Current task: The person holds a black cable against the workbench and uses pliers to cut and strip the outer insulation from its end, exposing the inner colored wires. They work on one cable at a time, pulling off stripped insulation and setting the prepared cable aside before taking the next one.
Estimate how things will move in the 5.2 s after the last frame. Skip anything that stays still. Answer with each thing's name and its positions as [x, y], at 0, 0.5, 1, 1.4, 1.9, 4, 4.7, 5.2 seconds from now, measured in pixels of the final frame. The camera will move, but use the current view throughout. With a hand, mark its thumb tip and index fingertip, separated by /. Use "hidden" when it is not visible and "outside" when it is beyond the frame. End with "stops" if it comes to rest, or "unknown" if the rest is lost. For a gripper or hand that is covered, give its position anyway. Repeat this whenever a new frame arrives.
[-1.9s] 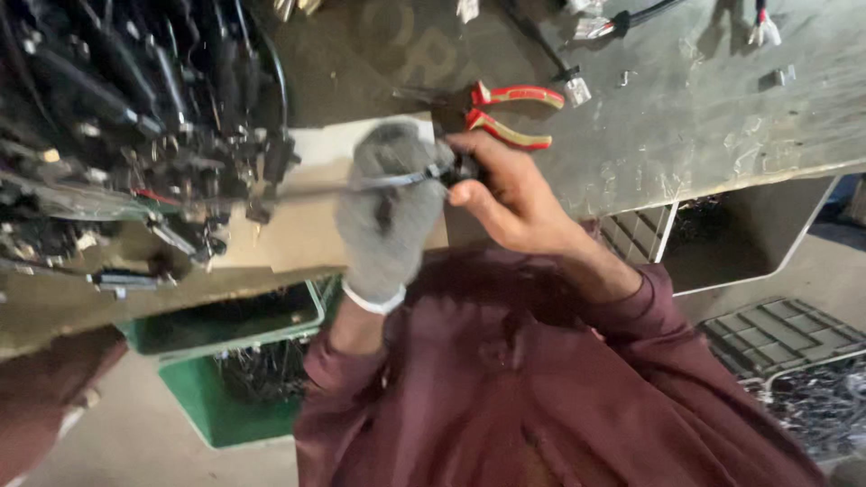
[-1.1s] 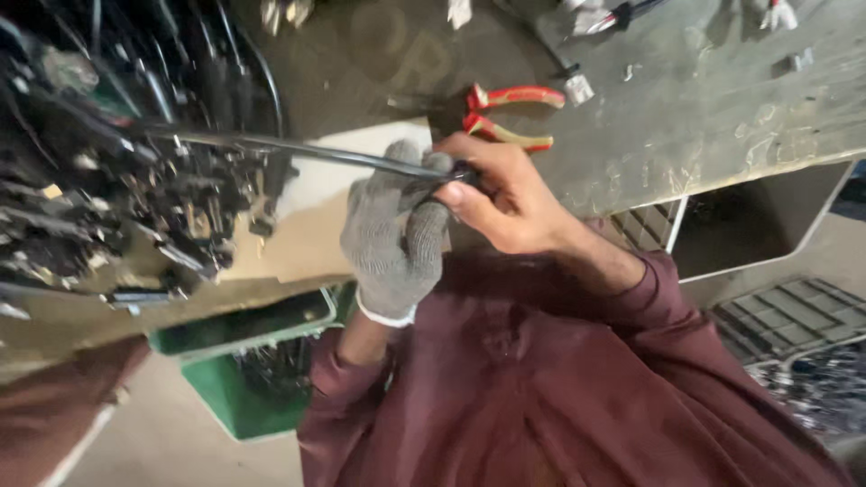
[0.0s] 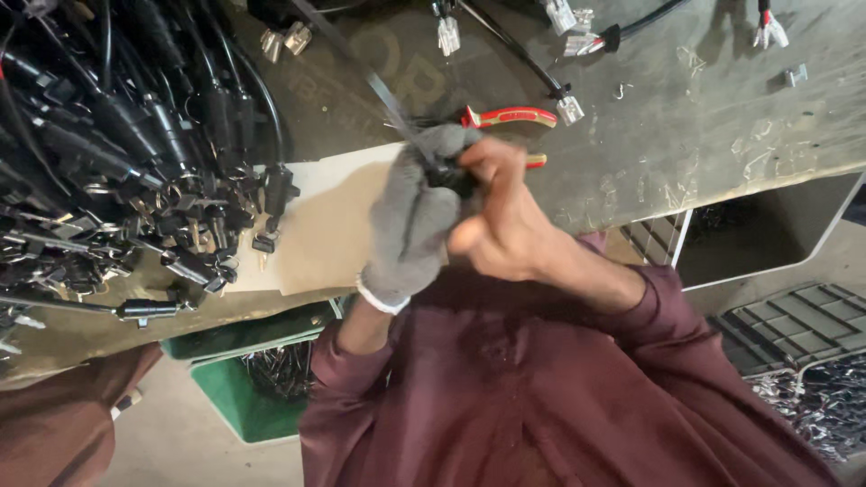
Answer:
red and yellow pliers: [484, 124] [529, 136] [471, 186] [474, 196] [489, 196] [493, 136] stops
black cable with connector: [368, 78] [396, 104] [512, 104] [457, 94] [478, 88] hidden hidden hidden
black cable with connector: hidden hidden hidden hidden hidden [647, 160] [385, 220] [595, 266]
left hand: [440, 195]/[445, 146] [414, 238]/[433, 206] [415, 215]/[406, 146] [463, 244]/[402, 176] [451, 212]/[409, 174] [565, 231]/[525, 160] [340, 237]/[384, 211] [531, 283]/[551, 247]
right hand: [454, 236]/[474, 154] [526, 144]/[511, 110] [445, 181]/[488, 156] [478, 203]/[479, 163] [492, 196]/[505, 175] outside [468, 261]/[486, 259] [618, 350]/[507, 276]

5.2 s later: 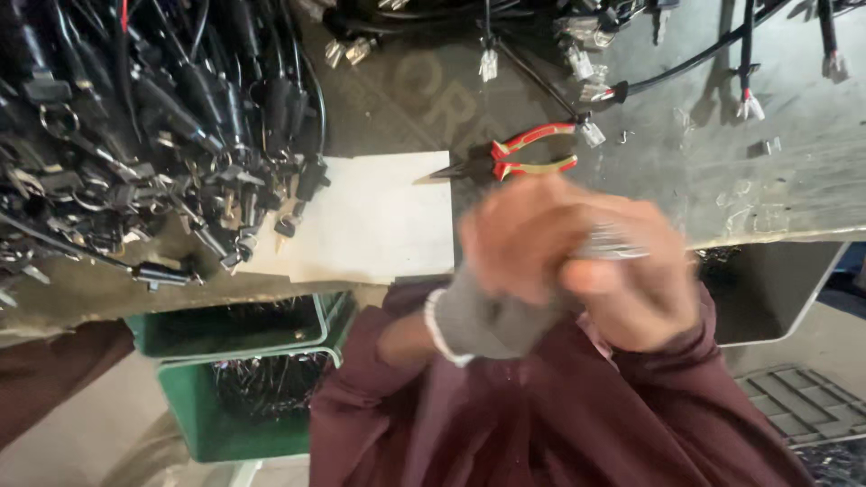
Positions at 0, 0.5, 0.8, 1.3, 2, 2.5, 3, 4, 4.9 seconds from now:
red and yellow pliers: [509, 160] [509, 160] [509, 160] [509, 160] [509, 160] [509, 160] [509, 160] [495, 197] [505, 225]
black cable with connector: [602, 246] [469, 191] [299, 180] [301, 250] [305, 130] [292, 191] [446, 98] [569, 131] [548, 144]
left hand: [539, 276]/[560, 244] [487, 215]/[495, 199] [448, 194]/[443, 163] [468, 226]/[444, 200] [476, 222]/[458, 178] [477, 253]/[485, 211] [468, 204]/[468, 198] [478, 239]/[448, 174] [476, 243]/[444, 202]
right hand: [627, 271]/[533, 232] [745, 83]/[703, 53] [461, 223]/[464, 178] [481, 211]/[471, 179] [486, 210]/[470, 199] [476, 247]/[460, 248] [487, 215]/[472, 178] [479, 200]/[499, 178] [486, 220]/[509, 195]

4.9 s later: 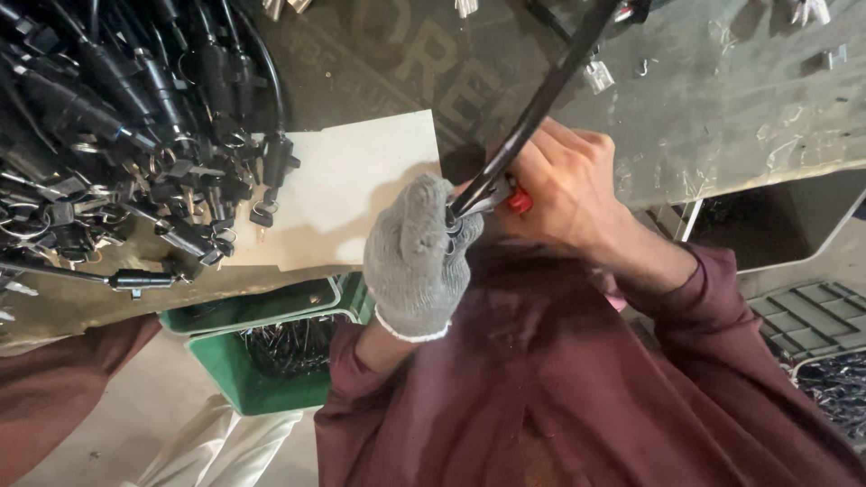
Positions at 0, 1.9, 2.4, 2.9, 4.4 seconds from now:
red and yellow pliers: [503, 192] [491, 132] stops
left hand: [471, 216]/[428, 179] [421, 249]/[370, 210] [513, 242]/[509, 193] [607, 169]/[568, 107] [637, 298]/[638, 264]

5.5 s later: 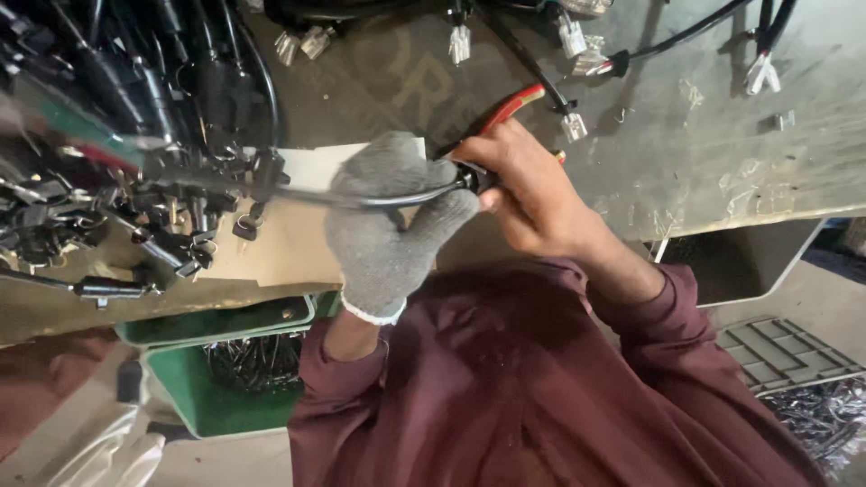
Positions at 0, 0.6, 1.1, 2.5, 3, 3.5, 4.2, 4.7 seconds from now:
red and yellow pliers: [503, 114] [503, 114] [503, 114] [478, 188] [476, 193] [499, 190] [499, 210] [481, 234]
black cable with connector: [291, 193] [362, 78] [315, 225] [521, 111] [446, 97] [471, 100] [507, 112] [557, 155]
left hand: [460, 204]/[437, 188] [472, 192]/[448, 135] [473, 285]/[483, 254] [416, 222]/[413, 150] [455, 231]/[409, 168] [460, 233]/[394, 168] [448, 218]/[424, 189] [485, 263]/[449, 178]
right hand: [487, 193]/[472, 152] [473, 192]/[462, 189] [482, 279]/[436, 240] [442, 173]/[484, 156] [470, 204]/[477, 170] [463, 193]/[489, 166] [500, 218]/[512, 188] [462, 202]/[487, 181]

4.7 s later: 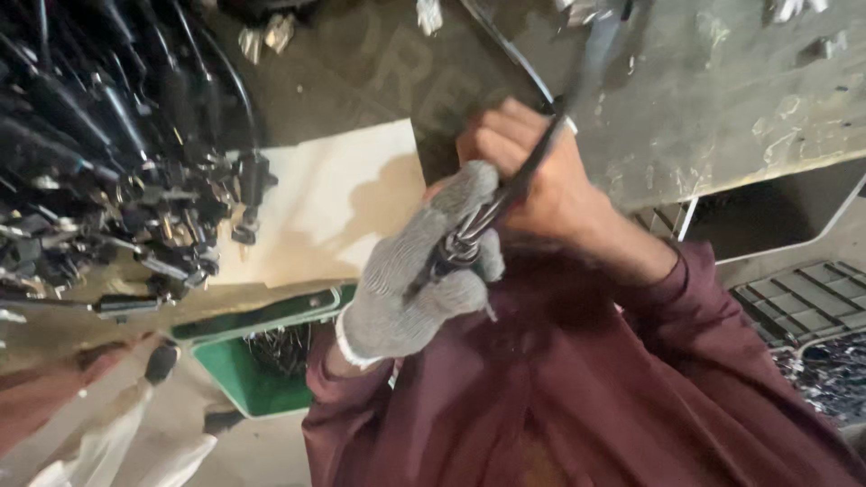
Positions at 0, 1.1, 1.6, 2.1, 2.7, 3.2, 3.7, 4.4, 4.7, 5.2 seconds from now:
red and yellow pliers: [482, 216] [464, 128] stops
black cable with connector: hidden hidden hidden hidden [542, 117] [335, 130] [704, 304] [259, 110] [206, 176] [260, 101]
left hand: [483, 251]/[436, 164] [425, 189]/[383, 126] [116, 369]/[52, 406] [303, 276]/[186, 267] [457, 124]/[474, 132] [364, 203]/[380, 150] [636, 334]/[637, 295] [415, 157]/[405, 114] [432, 185]/[402, 149] [444, 177]/[412, 141]

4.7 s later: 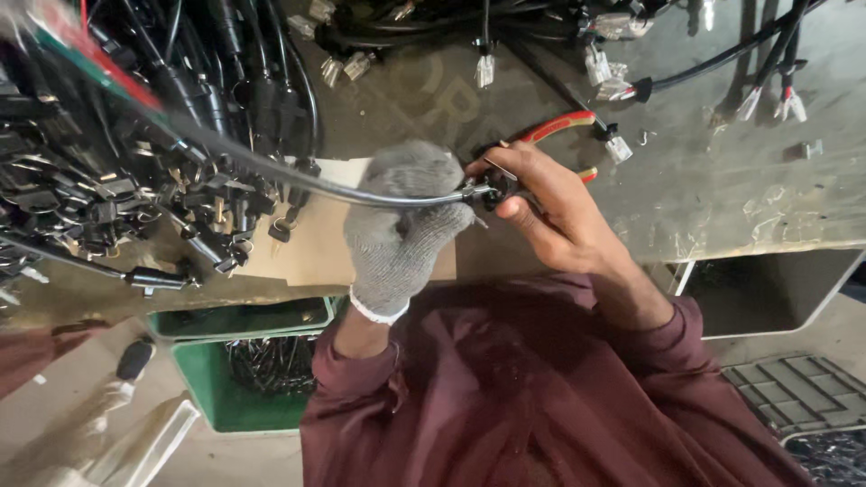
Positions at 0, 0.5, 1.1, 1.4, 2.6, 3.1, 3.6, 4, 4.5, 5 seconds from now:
red and yellow pliers: [541, 138] [541, 138] [541, 138] [541, 138] [541, 138] [541, 138] [605, 141] [490, 215] [484, 205] [508, 204]
black cable with connector: [277, 170] [336, 117] [326, 108] [358, 108] hidden [442, 68] [502, 96] [553, 134] [510, 116] [520, 106]
left hand: [467, 210]/[447, 175] [477, 205]/[455, 170] [468, 200]/[446, 166] [469, 207]/[451, 176] [484, 285]/[491, 270] [464, 213]/[468, 178] [452, 230]/[476, 203] [439, 250]/[447, 184] [475, 248]/[425, 167] [469, 224]/[434, 177]
right hand: [498, 211]/[488, 157] [492, 205]/[485, 162] [487, 205]/[481, 163] [492, 211]/[476, 168] [487, 280]/[449, 243] [477, 256]/[495, 171] [523, 198]/[538, 170] [467, 195]/[506, 183] [468, 191]/[491, 164] [500, 210]/[521, 187]

